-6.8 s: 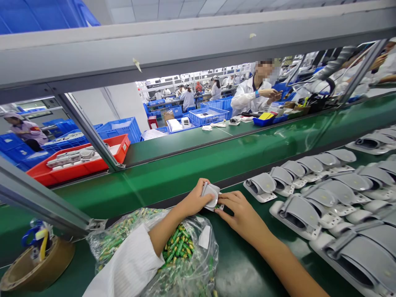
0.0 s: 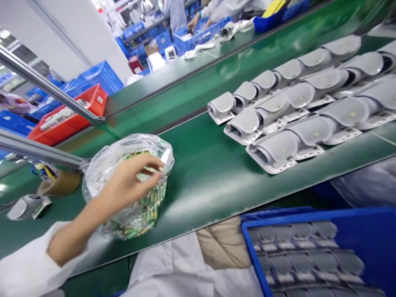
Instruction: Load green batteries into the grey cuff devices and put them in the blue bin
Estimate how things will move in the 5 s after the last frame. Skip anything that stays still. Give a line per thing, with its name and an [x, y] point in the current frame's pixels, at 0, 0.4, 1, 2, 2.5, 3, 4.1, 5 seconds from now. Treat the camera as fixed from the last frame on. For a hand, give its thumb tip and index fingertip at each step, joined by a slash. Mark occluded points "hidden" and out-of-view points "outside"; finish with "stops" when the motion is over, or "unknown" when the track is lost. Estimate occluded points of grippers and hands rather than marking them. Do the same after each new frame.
grey cuff device: [273, 153] [273, 153] [273, 153] [270, 148] [232, 178] [219, 168] [219, 165] [216, 155]
green battery: hidden hidden hidden [280, 195] [236, 205] [225, 174] [219, 173] [210, 167]
green battery: hidden hidden hidden [303, 226] hidden hidden [213, 187] hidden
left hand: [161, 172]/[163, 168] [159, 214]/[164, 196] [142, 164]/[146, 165] [268, 165]/[259, 143] [230, 198]/[235, 168] [215, 177]/[220, 158] [213, 169]/[219, 152] [210, 156]/[212, 142]

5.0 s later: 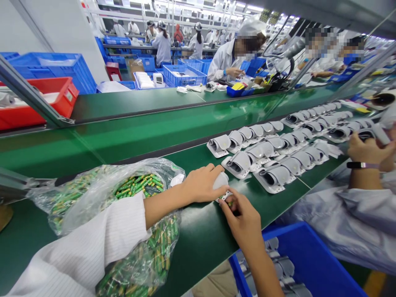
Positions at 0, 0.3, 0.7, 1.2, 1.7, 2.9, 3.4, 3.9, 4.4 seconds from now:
grey cuff device: [221, 184] [220, 184] [219, 182] [218, 182] [218, 184] [219, 185] [216, 178] [215, 177] [215, 169]
green battery: hidden hidden hidden hidden [241, 197] hidden [226, 194] [222, 184] hidden
left hand: [228, 187]/[223, 174] [227, 187]/[222, 173] [225, 186]/[220, 173] [224, 185]/[220, 174] [225, 187]/[222, 174] [224, 186]/[220, 175] [221, 180]/[217, 169] [219, 181]/[217, 171] [224, 175]/[218, 161]
right hand: [222, 200]/[223, 191] [223, 195]/[223, 187] [220, 194]/[221, 186] [225, 190]/[225, 188] [230, 189]/[226, 190] [229, 198]/[225, 189] [226, 198]/[224, 187] [217, 191]/[217, 182] [219, 177]/[225, 164]

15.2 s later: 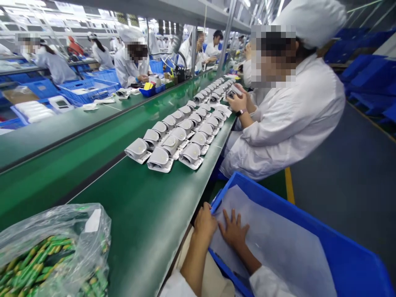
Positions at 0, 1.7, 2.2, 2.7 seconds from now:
white foam sheet: [275, 247] hidden hidden [256, 248]
left hand: [209, 217]/[210, 208] [213, 211]/[210, 202] [212, 208]/[209, 200] [215, 207]/[209, 196]

